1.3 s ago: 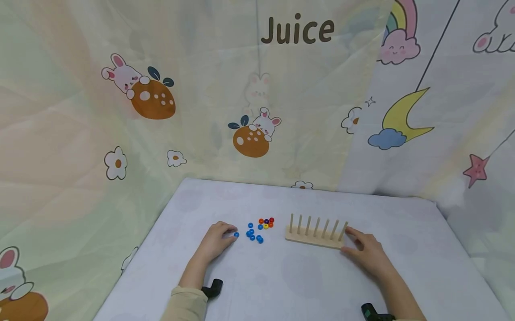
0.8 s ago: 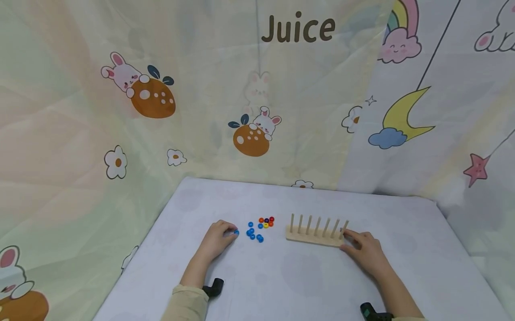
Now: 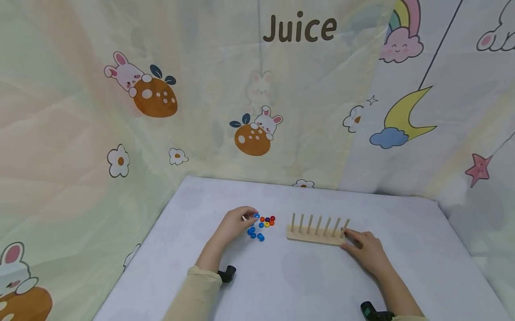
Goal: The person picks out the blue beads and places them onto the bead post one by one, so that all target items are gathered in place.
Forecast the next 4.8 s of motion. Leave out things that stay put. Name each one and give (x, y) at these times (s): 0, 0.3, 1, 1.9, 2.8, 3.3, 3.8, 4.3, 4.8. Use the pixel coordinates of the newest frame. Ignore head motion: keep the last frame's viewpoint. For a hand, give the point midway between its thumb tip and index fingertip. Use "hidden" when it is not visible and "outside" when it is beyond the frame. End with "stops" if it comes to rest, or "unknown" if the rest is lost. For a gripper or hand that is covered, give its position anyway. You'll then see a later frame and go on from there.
blue bead: (257, 216) (273, 211) (293, 211) (294, 221) (293, 225) (293, 230) stops
left hand: (259, 218) (276, 214) (297, 213) (296, 222) (294, 227) (294, 231) (295, 233) (289, 228) (257, 218)

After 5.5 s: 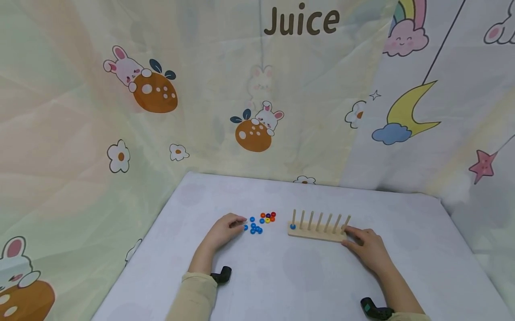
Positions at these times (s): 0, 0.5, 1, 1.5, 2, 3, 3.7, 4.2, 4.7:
blue bead: (245, 227) (245, 227) (246, 227) (245, 226) (245, 219) (284, 206) (295, 209) (294, 215) (293, 223)
left hand: (246, 225) (247, 227) (247, 229) (247, 228) (247, 222) (287, 209) (298, 211) (297, 217) (296, 224)

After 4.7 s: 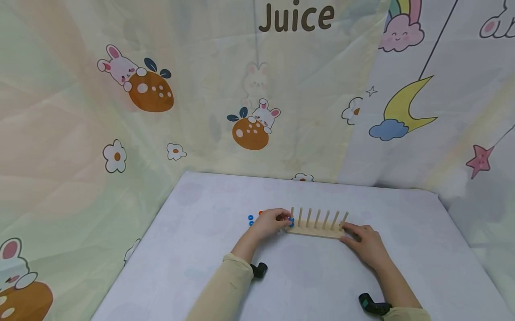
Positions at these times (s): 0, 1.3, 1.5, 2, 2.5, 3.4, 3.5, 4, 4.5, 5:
blue bead: (250, 218) (250, 218) (250, 218) (250, 218) (250, 218) (250, 216) (250, 215) (254, 209) (264, 202) (283, 202)
left hand: (294, 221) (279, 217) (268, 214) (250, 213) (251, 217) (253, 218) (253, 217) (256, 211) (268, 204) (287, 205)

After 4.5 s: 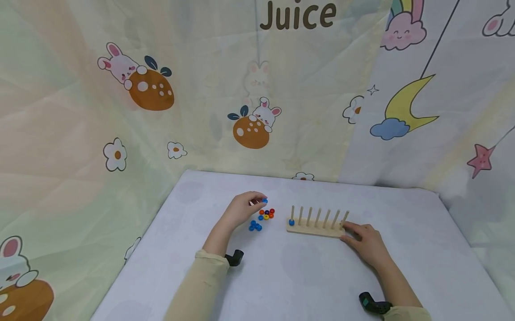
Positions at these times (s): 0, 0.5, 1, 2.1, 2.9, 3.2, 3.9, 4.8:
blue bead: (265, 201) (283, 201) (293, 205) (292, 217) stops
left hand: (268, 203) (288, 204) (297, 207) (295, 219) (288, 218) (270, 216) (253, 225) (254, 229)

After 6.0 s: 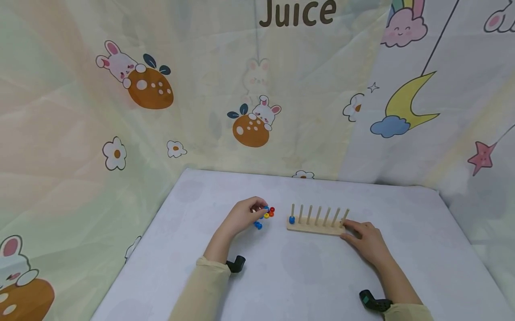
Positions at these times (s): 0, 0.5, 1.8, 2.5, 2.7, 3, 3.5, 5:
blue bead: (265, 210) (287, 200) (292, 212) (292, 216) stops
left hand: (269, 210) (291, 203) (296, 212) (293, 216) (292, 215) (280, 211) (257, 214) (255, 217)

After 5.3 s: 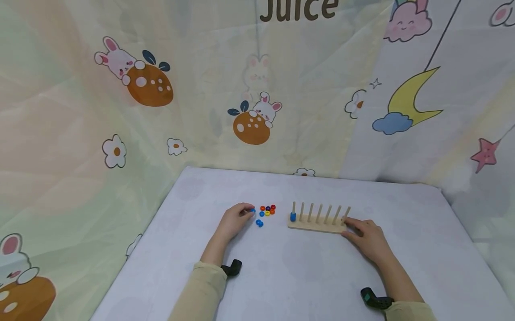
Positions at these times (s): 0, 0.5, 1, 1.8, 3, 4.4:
blue bead: (253, 210) (262, 198) (281, 191) (295, 202) (294, 211) (293, 212)
left hand: (256, 211) (265, 200) (285, 194) (299, 202) (297, 213) (263, 217)

